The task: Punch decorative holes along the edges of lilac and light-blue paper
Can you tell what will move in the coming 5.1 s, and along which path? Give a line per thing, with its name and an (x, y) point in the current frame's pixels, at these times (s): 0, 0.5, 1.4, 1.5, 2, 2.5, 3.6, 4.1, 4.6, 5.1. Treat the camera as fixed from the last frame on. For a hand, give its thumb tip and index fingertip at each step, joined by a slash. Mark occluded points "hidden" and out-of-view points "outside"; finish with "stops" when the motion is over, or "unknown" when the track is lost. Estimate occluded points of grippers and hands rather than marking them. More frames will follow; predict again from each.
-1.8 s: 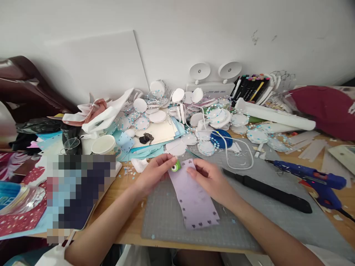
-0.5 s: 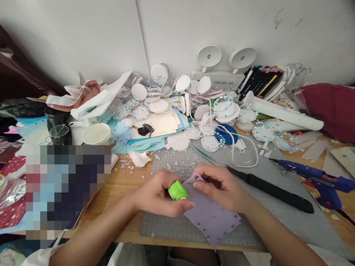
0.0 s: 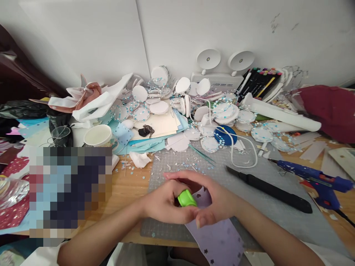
lilac paper sheet: (215, 233) (200, 231) (172, 204) (171, 205) (166, 209) (163, 218) (165, 224) (170, 208) (174, 185) (179, 184)
green craft punch: (187, 199) (187, 190) (193, 173) (192, 173) (192, 176) (188, 180) (185, 187) (187, 182) (188, 188) (188, 185)
teal tweezers: (203, 154) (203, 154) (203, 154) (203, 154) (203, 154) (203, 154) (203, 154) (203, 154) (202, 153) (234, 148)
left hand: (198, 216)/(178, 210) (193, 187)/(198, 186) (182, 174)/(174, 184) (181, 175)/(173, 186) (181, 177)/(177, 185) (197, 205)/(177, 183) (195, 208)/(176, 189) (198, 199)/(182, 179) (196, 203)/(197, 178) (190, 190)/(190, 175)
right hand: (193, 232)/(169, 177) (185, 209)/(170, 186) (193, 186)/(188, 163) (190, 187)/(186, 163) (185, 190)/(183, 173) (182, 187)/(183, 183) (180, 196)/(184, 192) (186, 184)/(178, 176) (206, 157)/(200, 152) (222, 152)/(222, 148)

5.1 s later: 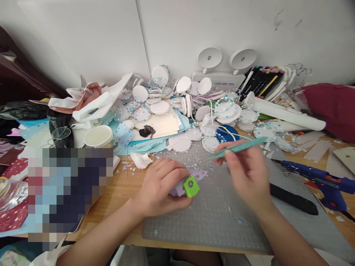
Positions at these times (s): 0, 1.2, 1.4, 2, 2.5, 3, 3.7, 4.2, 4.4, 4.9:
lilac paper sheet: (181, 186) (188, 176) (186, 179) (184, 186) (176, 199) (164, 189) (149, 179) (187, 208) (175, 196) (183, 210)
green craft punch: (191, 187) (190, 184) (192, 186) (191, 192) (186, 195) (190, 193) (189, 195) (181, 187) (170, 159) (189, 177)
teal tweezers: (237, 149) (223, 170) (221, 168) (213, 170) (221, 163) (208, 184) (208, 181) (210, 160) (202, 156) (192, 152)
left hand: (193, 191)/(192, 177) (191, 185)/(189, 178) (193, 188)/(190, 180) (196, 198)/(192, 183) (194, 206)/(191, 187) (194, 199)/(191, 187) (194, 205)/(192, 191) (191, 201)/(188, 186) (171, 156)/(171, 166) (197, 184)/(192, 179)
right hand: (226, 153)/(225, 149) (207, 176)/(210, 177) (208, 174)/(213, 173) (206, 172)/(211, 173) (216, 166)/(216, 169) (196, 188)/(196, 191) (198, 187)/(202, 195) (196, 163)/(197, 164) (200, 160)/(199, 153) (205, 163)/(195, 161)

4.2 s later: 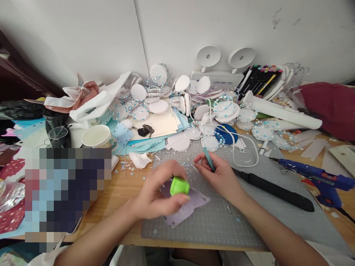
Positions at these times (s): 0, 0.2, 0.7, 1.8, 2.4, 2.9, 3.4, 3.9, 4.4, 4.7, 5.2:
lilac paper sheet: (186, 207) (174, 195) (183, 209) (189, 213) (187, 214) (189, 209) (186, 210) (187, 206) (197, 218) (188, 216) (176, 212)
green craft punch: (180, 187) (169, 159) (188, 176) (185, 192) (187, 183) (191, 182) (188, 178) (185, 172) (196, 172) (198, 172) (199, 177)
teal tweezers: (209, 159) (201, 155) (191, 151) (222, 175) (227, 183) (265, 175) (227, 155) (200, 149) stops
left hand: (190, 200)/(187, 185) (170, 155)/(170, 166) (196, 183)/(191, 178) (176, 205)/(194, 195) (192, 194)/(192, 171) (194, 198)/(188, 177) (192, 193)/(186, 173) (189, 181)/(189, 164) (194, 188)/(189, 159) (190, 177)/(179, 186) (184, 177)/(175, 188)
right hand: (195, 163)/(196, 163) (199, 159)/(198, 152) (204, 162)/(194, 160) (206, 184)/(213, 181) (203, 185)/(211, 186) (224, 177)/(236, 175) (211, 164)/(213, 163) (196, 178)/(192, 159) (196, 181)/(194, 164) (198, 180)/(196, 161) (193, 193)/(196, 168)

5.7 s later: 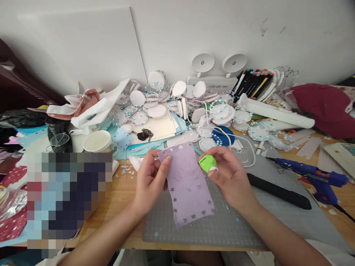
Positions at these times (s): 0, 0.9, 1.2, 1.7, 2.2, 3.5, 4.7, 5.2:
lilac paper sheet: (187, 185) (195, 198) (198, 201) (197, 202) (195, 199) (196, 201) (199, 229) (199, 213)
green craft punch: (208, 164) (201, 170) (201, 170) (195, 172) (194, 174) (196, 175) (185, 197) (190, 180)
left hand: (169, 158)/(168, 161) (186, 176)/(187, 185) (186, 179)/(186, 187) (184, 177)/(181, 188) (183, 176)/(184, 182) (182, 177)/(184, 184) (192, 216)/(177, 201) (197, 203)/(176, 188)
right hand: (208, 170)/(209, 155) (194, 180)/(201, 163) (193, 180)/(201, 163) (191, 184)/(193, 163) (190, 184)/(189, 168) (189, 184)/(189, 171) (184, 205)/(187, 204) (185, 189)/(184, 183)

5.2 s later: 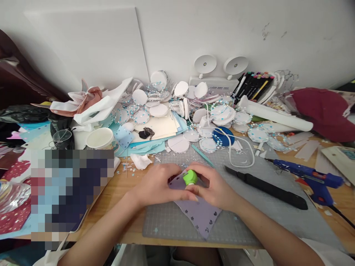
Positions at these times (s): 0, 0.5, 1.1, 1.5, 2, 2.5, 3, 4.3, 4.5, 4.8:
lilac paper sheet: (199, 209) (190, 191) (187, 192) (186, 195) (189, 196) (193, 220) (193, 220) (176, 176) (177, 177) (180, 179)
green craft punch: (191, 178) (198, 159) (198, 161) (194, 173) (195, 175) (185, 191) (186, 191) (194, 167) (193, 171) (195, 172)
left hand: (197, 200)/(176, 186) (181, 173)/(177, 180) (179, 171)/(175, 180) (181, 172)/(173, 182) (182, 175)/(182, 173) (190, 215)/(175, 193) (189, 208)/(176, 196) (177, 162)/(173, 165) (176, 162)/(174, 163) (180, 165)/(178, 166)
right hand: (186, 186)/(185, 181) (202, 155)/(191, 160) (197, 161)/(190, 163) (188, 182)/(188, 174) (188, 182)/(191, 178) (183, 198)/(184, 196) (184, 197)/(186, 198) (188, 173)/(188, 166) (187, 177)/(187, 168) (191, 179)/(191, 175)

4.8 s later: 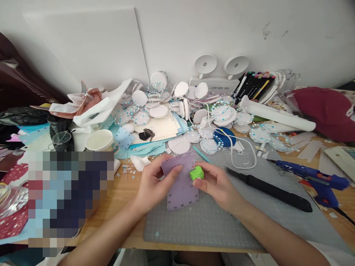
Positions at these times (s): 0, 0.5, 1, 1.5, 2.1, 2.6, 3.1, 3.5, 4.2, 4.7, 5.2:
lilac paper sheet: (181, 182) (178, 172) (177, 174) (173, 172) (172, 174) (178, 176) (179, 179) (180, 178) (179, 176) (180, 175) (178, 169)
green craft punch: (197, 174) (193, 176) (192, 176) (202, 160) (202, 163) (198, 174) (196, 177) (193, 177) (192, 178) (190, 178) (196, 175)
left hand: (182, 167)/(179, 169) (201, 186)/(195, 175) (198, 184)/(195, 177) (172, 155)/(180, 156) (168, 155)/(169, 157) (176, 169)/(176, 174) (175, 170)/(172, 183) (176, 171)/(176, 178) (175, 169)/(173, 179) (176, 170)/(172, 181) (190, 175)/(188, 168)
right hand: (192, 181)/(193, 177) (188, 181)/(188, 170) (189, 183)/(192, 179) (200, 162)/(194, 161) (202, 163)/(195, 166) (190, 182)/(192, 173) (191, 184)/(191, 178) (191, 185)/(188, 174) (188, 191)/(186, 172) (187, 190)/(185, 174) (190, 182)/(190, 171)

